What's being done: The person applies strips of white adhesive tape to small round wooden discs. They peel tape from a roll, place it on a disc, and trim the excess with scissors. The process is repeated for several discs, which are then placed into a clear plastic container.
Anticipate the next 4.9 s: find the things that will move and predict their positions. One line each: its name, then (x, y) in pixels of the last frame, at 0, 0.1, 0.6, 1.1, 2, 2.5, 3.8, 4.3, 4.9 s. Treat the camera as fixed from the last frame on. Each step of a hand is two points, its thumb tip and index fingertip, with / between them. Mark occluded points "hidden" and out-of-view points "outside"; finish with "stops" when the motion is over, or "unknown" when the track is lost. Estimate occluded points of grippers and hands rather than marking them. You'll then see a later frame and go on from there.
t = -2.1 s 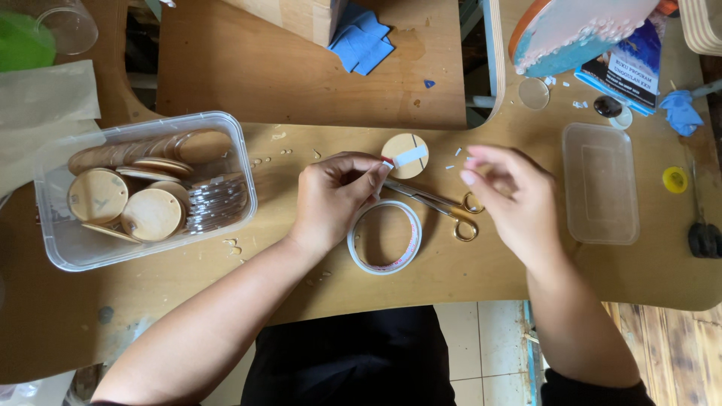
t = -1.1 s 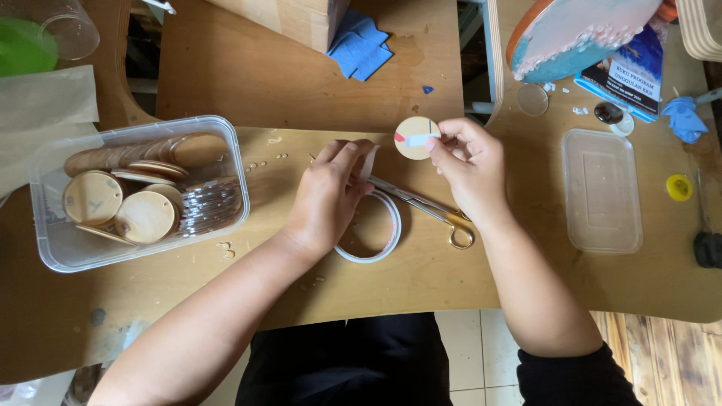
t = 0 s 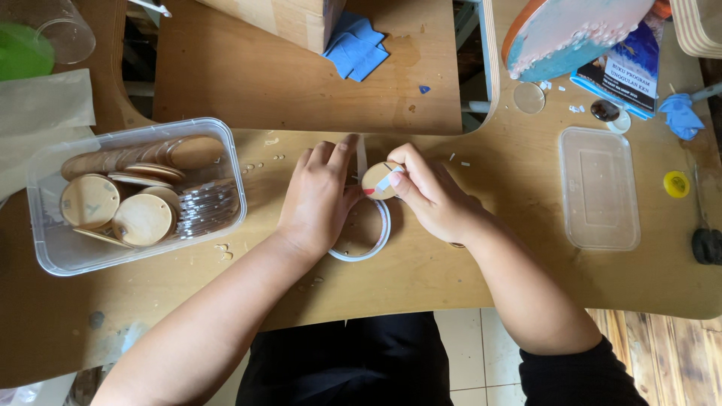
wooden disc with white tape strip and red mark: (382, 180) (382, 181) (400, 162) (392, 171) (394, 178) (384, 172) (377, 175) (380, 176) (384, 171)
left hand: (360, 195)/(352, 140) (359, 195)/(346, 140) (378, 203)/(357, 139) (377, 168)/(380, 161) (381, 175)/(386, 169) (379, 170)/(377, 164) (380, 182)/(373, 170) (385, 188)/(374, 172) (381, 183)/(383, 164)
right hand: (395, 174)/(389, 174) (396, 174)/(391, 176) (409, 157)/(405, 151) (386, 167)/(384, 139) (406, 155)/(398, 160) (392, 165)/(385, 152) (385, 168)/(379, 158) (387, 167)/(382, 157) (394, 161)/(389, 150)

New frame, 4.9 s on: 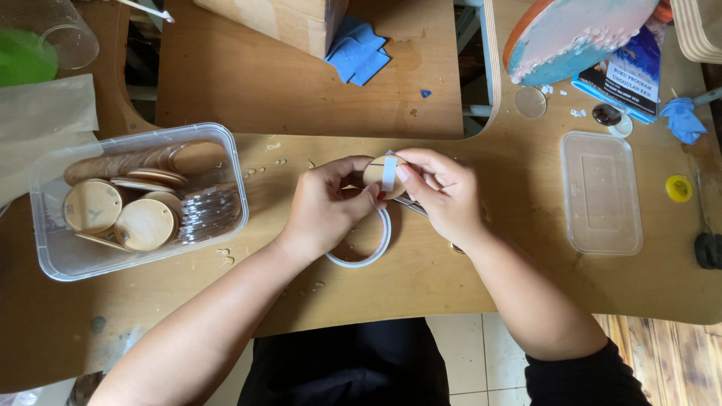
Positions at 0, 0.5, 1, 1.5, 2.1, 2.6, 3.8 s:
wooden disc with white tape strip and red mark: (386, 177) (384, 175) (389, 178) (388, 178) (393, 182) (396, 189) (389, 190)
left hand: (383, 190)/(385, 170) (369, 174)/(385, 165) (374, 180)/(385, 164) (368, 181)/(381, 164) (378, 186)/(392, 172) (378, 189)/(393, 172) (394, 200)/(389, 187)
right hand: (396, 168)/(391, 157) (387, 186)/(385, 148) (380, 189)/(379, 152) (385, 195)/(378, 154) (378, 185)/(384, 167) (402, 167)/(397, 176) (391, 179)/(395, 178)

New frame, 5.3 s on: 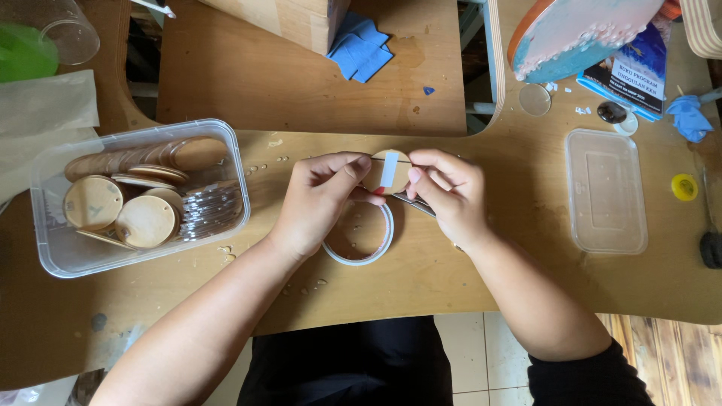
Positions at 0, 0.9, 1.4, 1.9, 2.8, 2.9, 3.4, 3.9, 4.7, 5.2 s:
wooden disc with white tape strip and red mark: (388, 171) (199, 156) (201, 181) hidden hidden hidden hidden hidden hidden hidden
plain wooden disc with small hole: (201, 153) hidden hidden hidden (221, 129) (271, 180) (383, 171) (389, 194) (397, 191) (392, 188)
left hand: (371, 157)/(381, 176) (177, 161)/(179, 142) (183, 186)/(197, 175) (176, 145)/(171, 140) (186, 138)/(185, 127) (279, 179)/(266, 162) (372, 182)/(364, 170) (391, 194)/(403, 175) (386, 207)/(394, 183) (380, 199)/(389, 182)
right hand: (413, 173)/(407, 165) (409, 173)/(396, 159) (408, 171)/(396, 160) (407, 172)/(394, 164) (405, 172)/(392, 165) (407, 171)/(393, 163) (413, 166)/(405, 160) (385, 198)/(379, 168) (400, 176)/(393, 172) (416, 183)/(398, 174)

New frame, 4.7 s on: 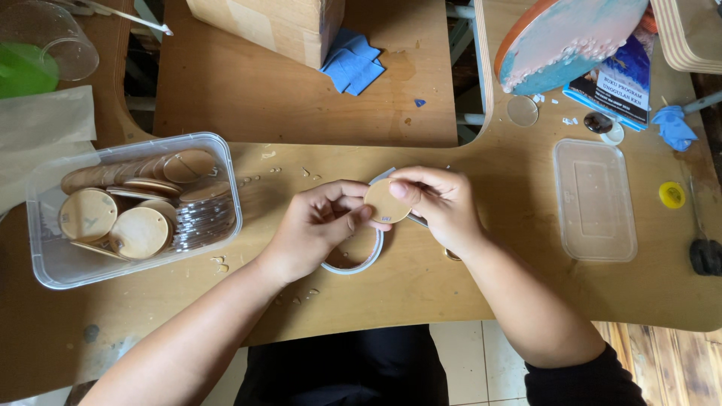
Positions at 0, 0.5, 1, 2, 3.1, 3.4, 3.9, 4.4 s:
plain wooden disc with small hole: (388, 201) (383, 198) (384, 199) (383, 198) (372, 208) (371, 204) (373, 200) (338, 168)
left hand: (377, 216)/(385, 193) (371, 209)/(380, 192) (375, 216)/(381, 196) (371, 206)/(381, 188) (375, 206)/(401, 197) (366, 199)/(387, 198) (362, 196)/(378, 197) (321, 169)/(338, 171)
right hand: (391, 186)/(384, 182) (406, 193)/(389, 184) (406, 189)/(394, 188) (404, 193)/(393, 188) (369, 212)/(373, 186) (381, 200)/(381, 188) (393, 198)/(389, 186) (374, 195)/(383, 194)

